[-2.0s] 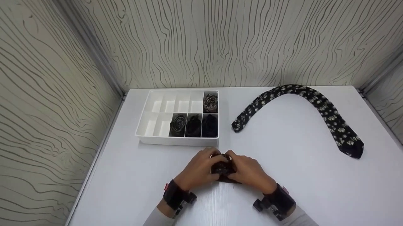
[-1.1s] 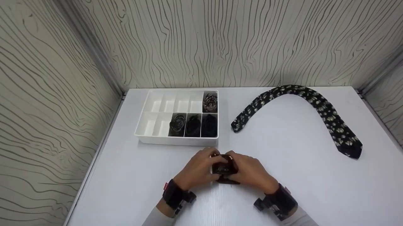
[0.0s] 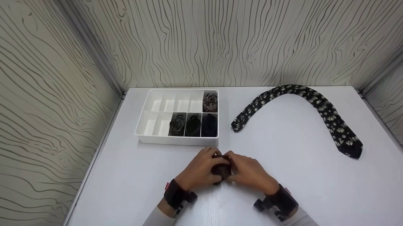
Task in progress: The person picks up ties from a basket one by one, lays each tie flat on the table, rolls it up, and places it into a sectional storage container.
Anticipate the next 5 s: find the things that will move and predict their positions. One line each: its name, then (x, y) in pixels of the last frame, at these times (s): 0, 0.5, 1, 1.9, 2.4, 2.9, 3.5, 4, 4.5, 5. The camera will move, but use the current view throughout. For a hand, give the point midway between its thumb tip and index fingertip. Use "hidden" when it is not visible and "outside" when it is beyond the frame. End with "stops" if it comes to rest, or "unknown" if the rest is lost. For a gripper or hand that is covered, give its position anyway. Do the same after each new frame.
dark brown patterned tie: (222, 169) (224, 167) (223, 164) (220, 158) (219, 160) (214, 146) (204, 108) (195, 96) stops
left hand: (232, 175) (224, 163) (226, 160) (226, 163) (226, 166) (220, 150) (209, 114) (200, 100) (198, 103) (201, 105)
right hand: (231, 173) (235, 174) (236, 168) (229, 164) (228, 167) (232, 150) (221, 137) stops

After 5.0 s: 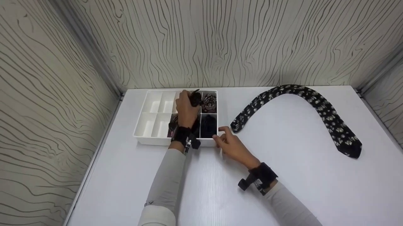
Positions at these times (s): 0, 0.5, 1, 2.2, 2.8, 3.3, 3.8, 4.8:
black tie with cream floral pattern: (300, 90) (300, 90) (300, 90) (300, 90) (297, 93) (287, 104) (278, 119) (246, 154)
left hand: (200, 106) (201, 106) (202, 106) (200, 107) (214, 131) (227, 162) (208, 179) (157, 167)
right hand: (220, 138) (219, 138) (219, 140) (225, 137) (230, 148) (226, 166) (258, 141) (308, 149)

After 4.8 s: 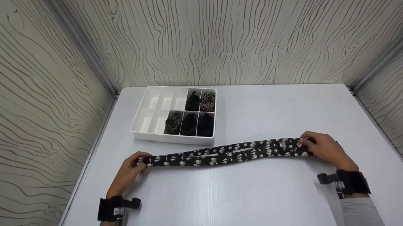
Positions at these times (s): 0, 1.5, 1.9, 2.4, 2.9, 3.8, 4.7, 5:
black tie with cream floral pattern: (242, 152) (248, 153) (249, 153) (249, 153) (254, 152) stops
left hand: (154, 166) (169, 158) (183, 157) (184, 156) (198, 158) (204, 156) (210, 167) (211, 166)
right hand: (303, 146) (258, 163) (258, 162) (256, 162) (219, 169) (202, 158) (213, 164) (215, 165)

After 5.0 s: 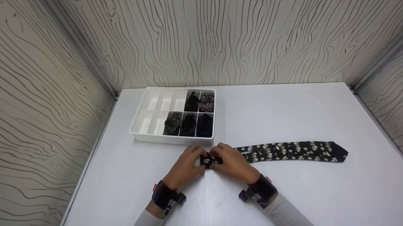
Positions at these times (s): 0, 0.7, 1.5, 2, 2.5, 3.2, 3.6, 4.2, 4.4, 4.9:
left hand: (210, 167) (215, 168) (217, 168) (212, 162) (214, 164) (221, 166) (225, 168) stops
right hand: (214, 165) (218, 167) (220, 166) (226, 166) (224, 160) (224, 165) stops

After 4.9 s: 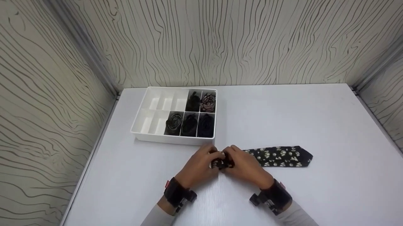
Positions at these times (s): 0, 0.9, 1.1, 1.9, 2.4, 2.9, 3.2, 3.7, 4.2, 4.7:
black tie with cream floral pattern: (254, 156) (223, 161) stops

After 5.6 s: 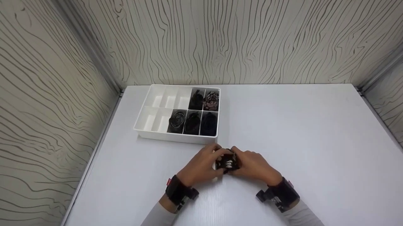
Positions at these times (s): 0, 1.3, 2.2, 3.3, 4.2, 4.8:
black tie with cream floral pattern: (227, 161) (227, 162) (227, 161) (230, 161) (223, 154) (224, 158)
left hand: (232, 168) (234, 169) (233, 169) (232, 158) (229, 157) (232, 166)
right hand: (234, 169) (235, 169) (234, 168) (237, 167) (233, 160) (233, 166)

